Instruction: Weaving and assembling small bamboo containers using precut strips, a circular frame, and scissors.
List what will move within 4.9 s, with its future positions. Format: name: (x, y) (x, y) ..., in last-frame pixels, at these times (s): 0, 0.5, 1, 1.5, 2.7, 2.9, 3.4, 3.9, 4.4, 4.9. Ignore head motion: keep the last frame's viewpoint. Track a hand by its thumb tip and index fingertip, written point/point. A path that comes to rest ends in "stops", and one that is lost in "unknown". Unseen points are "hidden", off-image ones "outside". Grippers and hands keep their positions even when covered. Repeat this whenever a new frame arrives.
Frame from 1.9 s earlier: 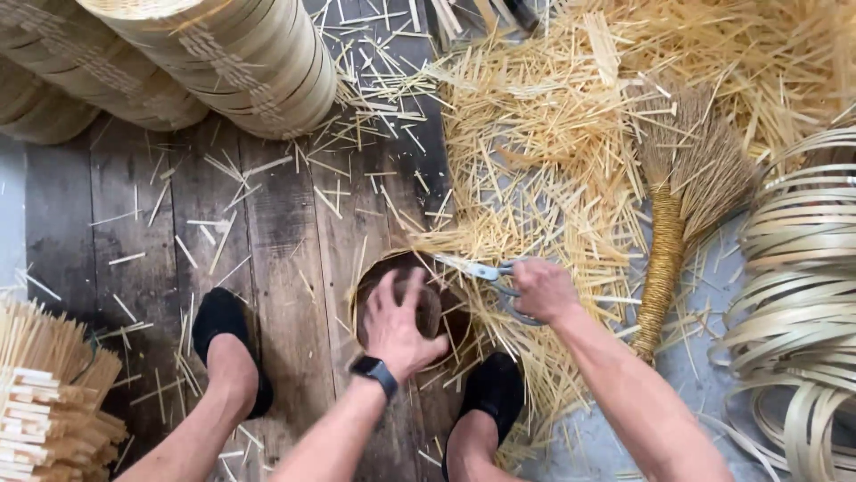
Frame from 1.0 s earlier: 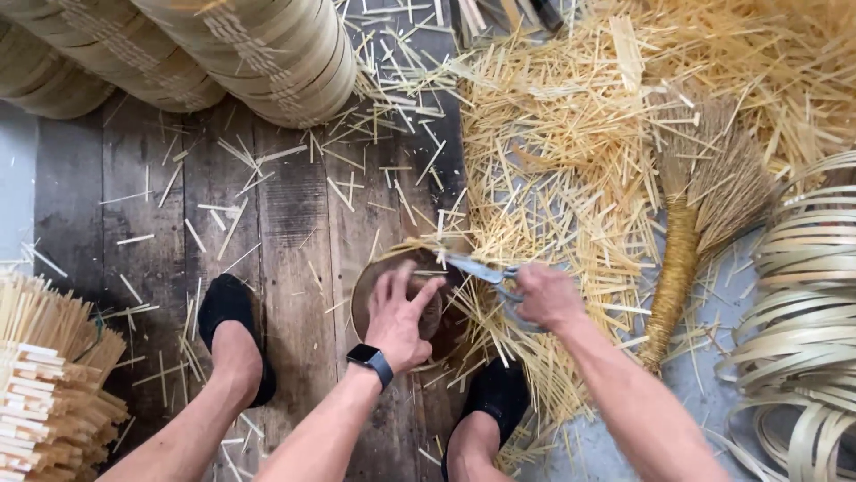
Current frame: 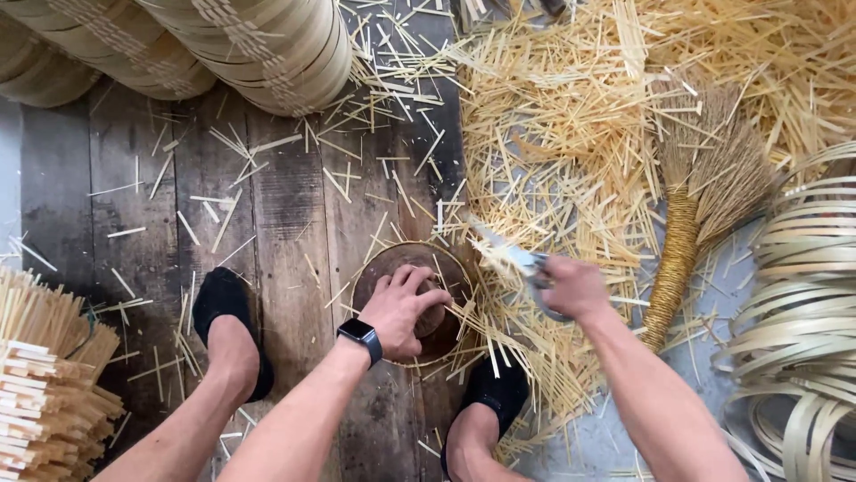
metal scissors: (524, 262) (638, 419) (610, 201) (564, 254) stops
round dark wooden mold with knob: (412, 303) (412, 306) (408, 293) (422, 309) (423, 301) (424, 298) (451, 296) (534, 297) (568, 291) (576, 294)
round woven bamboo tray: (412, 305) (411, 309) (408, 295) (422, 309) (423, 304) (425, 301) (432, 266) (388, 303) (391, 283) outside
left hand: (408, 344)/(446, 301) (413, 339)/(448, 295) (402, 258)/(394, 232) (436, 248)/(427, 248) (386, 330)/(390, 326) (388, 326)/(392, 324) (429, 292)/(416, 260) (333, 261)/(336, 260) (427, 335)/(423, 308) (304, 103)/(329, 72)
right hand: (540, 286)/(548, 279) (648, 417)/(658, 404) (609, 224)/(625, 227) (467, 293)/(473, 295) (465, 328)/(464, 333) (466, 325)/(461, 330) (439, 319)/(480, 276) (543, 318)/(570, 283) (551, 298)/(604, 267) (555, 300)/(614, 267)

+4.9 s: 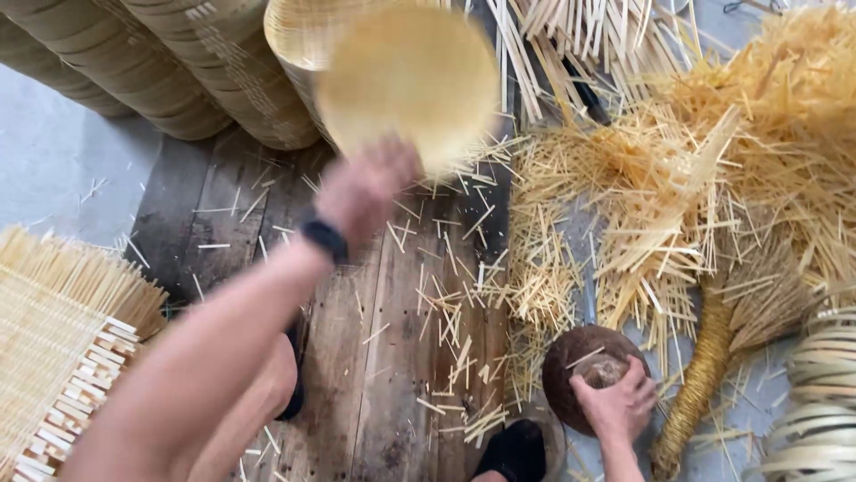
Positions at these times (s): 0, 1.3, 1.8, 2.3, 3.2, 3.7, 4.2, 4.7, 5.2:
round dark wooden mold with knob: (597, 379) (518, 364) (473, 343) (472, 336) hidden hidden hidden hidden hidden
round woven bamboo tray: (407, 91) (337, 28) (337, 28) (337, 28) hidden hidden hidden hidden hidden
yellowish woven bamboo mat: (40, 348) (40, 348) (40, 348) (15, 380) (441, 350) (434, 347) (423, 333) (432, 332) (427, 352)
thin bamboo hoop: outside outside outside outside outside outside outside outside (585, 393)
left hand: (386, 175)/(410, 155) (459, 313)/(448, 302) (139, 349)/(154, 324) (84, 356)/(91, 349) (392, 359)/(381, 325) (412, 370)/(382, 301) (425, 415)/(460, 358) (427, 422)/(462, 357) (500, 323)/(518, 320)
right hand: (575, 381)/(635, 357) (582, 372)/(548, 356) (525, 369)/(520, 374) (557, 378)/(557, 371) (513, 381)/(510, 367) (515, 379)/(511, 364) (628, 472)/(651, 461) outside (693, 344)/(657, 336)

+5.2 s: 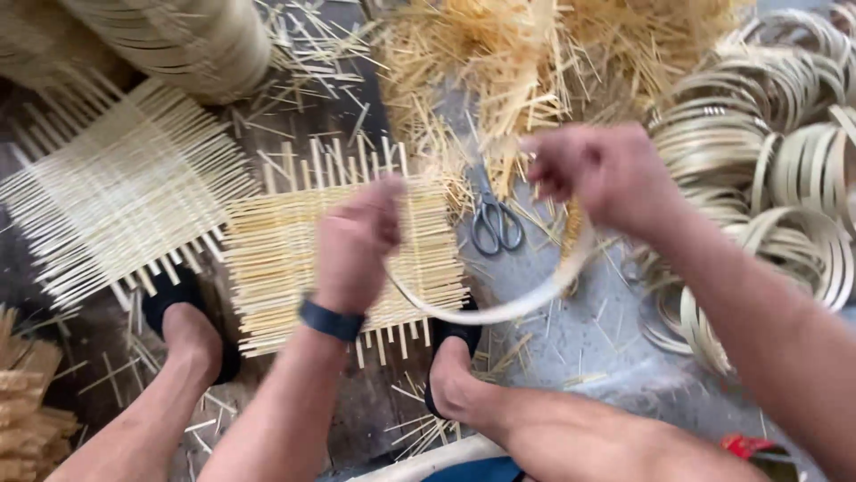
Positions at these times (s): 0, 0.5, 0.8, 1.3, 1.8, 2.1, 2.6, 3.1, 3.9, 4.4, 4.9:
thin bamboo hoop: (484, 234) (405, 239) (400, 175) (401, 335) (405, 292) (378, 272) (352, 242) (362, 270) (364, 271) (368, 277) (368, 267)
left hand: (398, 199)/(416, 196) (303, 216)/(317, 238) (308, 228)/(335, 223) (335, 214)/(357, 268) (308, 217)/(341, 256) (292, 218)/(307, 236) (268, 237)/(278, 225) (298, 273)/(291, 266) (303, 279)/(294, 273) (304, 285)/(296, 281) (354, 210)/(353, 206)
right hand: (554, 160)/(528, 167) (484, 151)/(479, 185) (492, 186)/(476, 189) (358, 275)/(352, 260) (378, 233)/(381, 216) (457, 204)/(437, 223) (423, 240)/(422, 232) (419, 249)/(424, 237) (422, 252)/(430, 245) (428, 255)/(432, 248) (333, 332)/(330, 277)

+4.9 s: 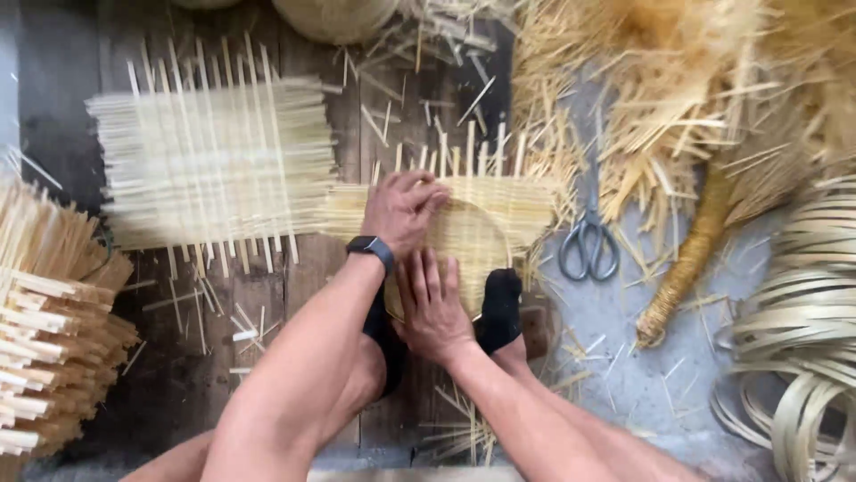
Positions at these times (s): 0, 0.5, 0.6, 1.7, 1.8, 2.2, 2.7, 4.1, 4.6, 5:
metal scissors: (590, 228) (590, 228) (590, 228) (590, 228) (590, 228) (577, 238) (577, 312) (546, 250) stops
round dark wooden mold with knob: hidden hidden hidden hidden hidden (424, 278) (450, 251) (460, 267) (454, 256) (454, 256)
yellowish woven bamboo mat: (445, 248) (448, 244) (448, 243) (484, 242) (483, 282) (459, 292) (480, 260) (497, 266) (486, 257) (483, 258)
thin bamboo hoop: (448, 261) (444, 263) (444, 263) (470, 234) (458, 282) hidden hidden hidden (454, 256) (454, 256)
left hand: (447, 192)/(444, 185) (442, 195)/(442, 188) (440, 194)/(442, 188) (454, 248)/(443, 231) (428, 288)/(432, 293) (396, 303)/(390, 267) (454, 291)/(466, 230) (482, 293)/(448, 237) (490, 275)/(431, 221) (470, 292)/(452, 224)
right hand: (394, 317)/(404, 261) (398, 308)/(395, 268) (403, 307)/(400, 261) (631, 273)/(631, 269) (593, 271)/(597, 265) (564, 264)/(583, 256) (553, 313)/(569, 303) (554, 265)/(564, 256) stops

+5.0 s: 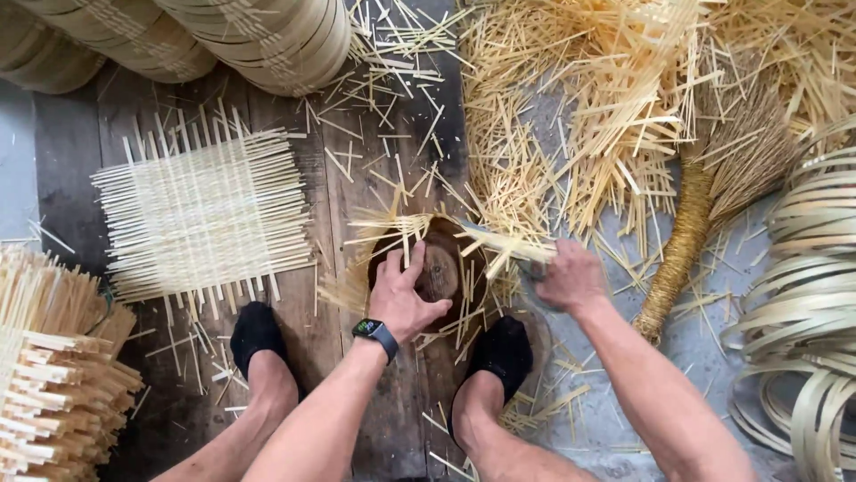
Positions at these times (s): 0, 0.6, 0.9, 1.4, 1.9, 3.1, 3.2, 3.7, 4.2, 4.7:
metal scissors: (519, 257) (496, 236) (517, 248) (508, 250) (520, 264) (487, 252) (528, 251) (586, 342) (625, 199) (583, 254)
round dark wooden mold with knob: (427, 274) (427, 273) (430, 279) (431, 282) (432, 287) (428, 293) (428, 295) (420, 280) (428, 278) (436, 285)
yellowish woven bamboo mat: (423, 274) (426, 273) (429, 278) (431, 282) (432, 287) (428, 293) (428, 295) (420, 283) (428, 278) (436, 285)
thin bamboo hoop: (427, 274) (427, 274) (430, 281) (431, 282) (432, 287) (428, 293) (428, 295) (420, 283) (428, 278) (436, 285)
left hand: (445, 309)/(422, 244) (449, 300)/(405, 237) (448, 310)/(426, 239) (443, 323)/(457, 254) (453, 322)/(441, 248) (432, 333)/(464, 289) (435, 331)/(463, 288) (449, 295)/(410, 247) (413, 230)/(395, 209) (454, 221)/(444, 221)
right hand: (535, 271)/(545, 261) (532, 252)/(534, 239) (541, 253)/(545, 247) (538, 260)/(539, 251) (540, 269)/(545, 257) (534, 259)/(535, 258) (539, 263)/(549, 261) (592, 352)/(602, 341) (616, 221)/(644, 224) (490, 268)/(491, 268)

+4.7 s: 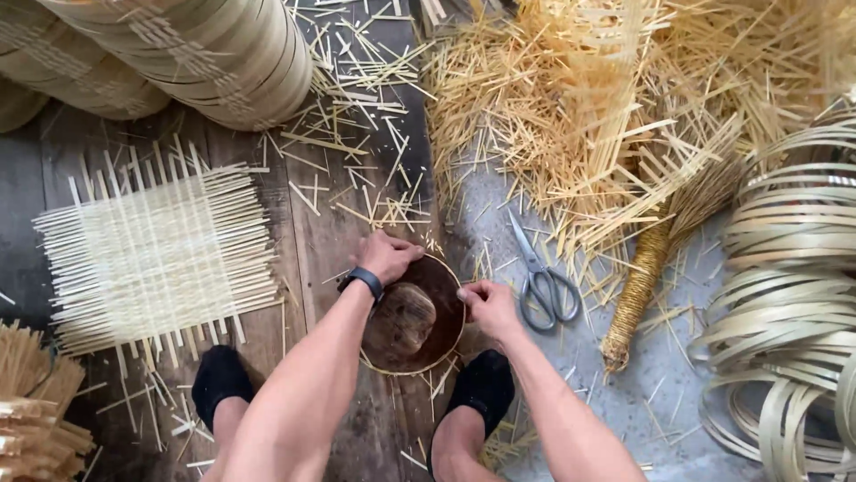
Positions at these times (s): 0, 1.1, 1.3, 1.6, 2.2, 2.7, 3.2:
round dark wooden mold with knob: (408, 313) (414, 294) (408, 296) (412, 293) (429, 299) (485, 300) (562, 296)
yellowish woven bamboo mat: (408, 313) (414, 296) (408, 297) (412, 294) (410, 278) (400, 295) (373, 296)
thin bamboo hoop: (408, 313) (414, 296) (408, 297) (412, 294) (412, 284) (400, 295) (373, 296)
left hand: (421, 248)/(412, 249) (349, 317)/(363, 323) (374, 344)/(379, 338) (379, 334)/(374, 339) (383, 305)/(385, 280) (340, 273)/(355, 275) (438, 286)/(393, 263)
right hand: (462, 292)/(463, 291) (459, 318)/(456, 316) (454, 326)/(453, 326) (456, 325)/(457, 329) (416, 323)/(464, 269) (526, 303)/(514, 298) (542, 303)/(600, 270)

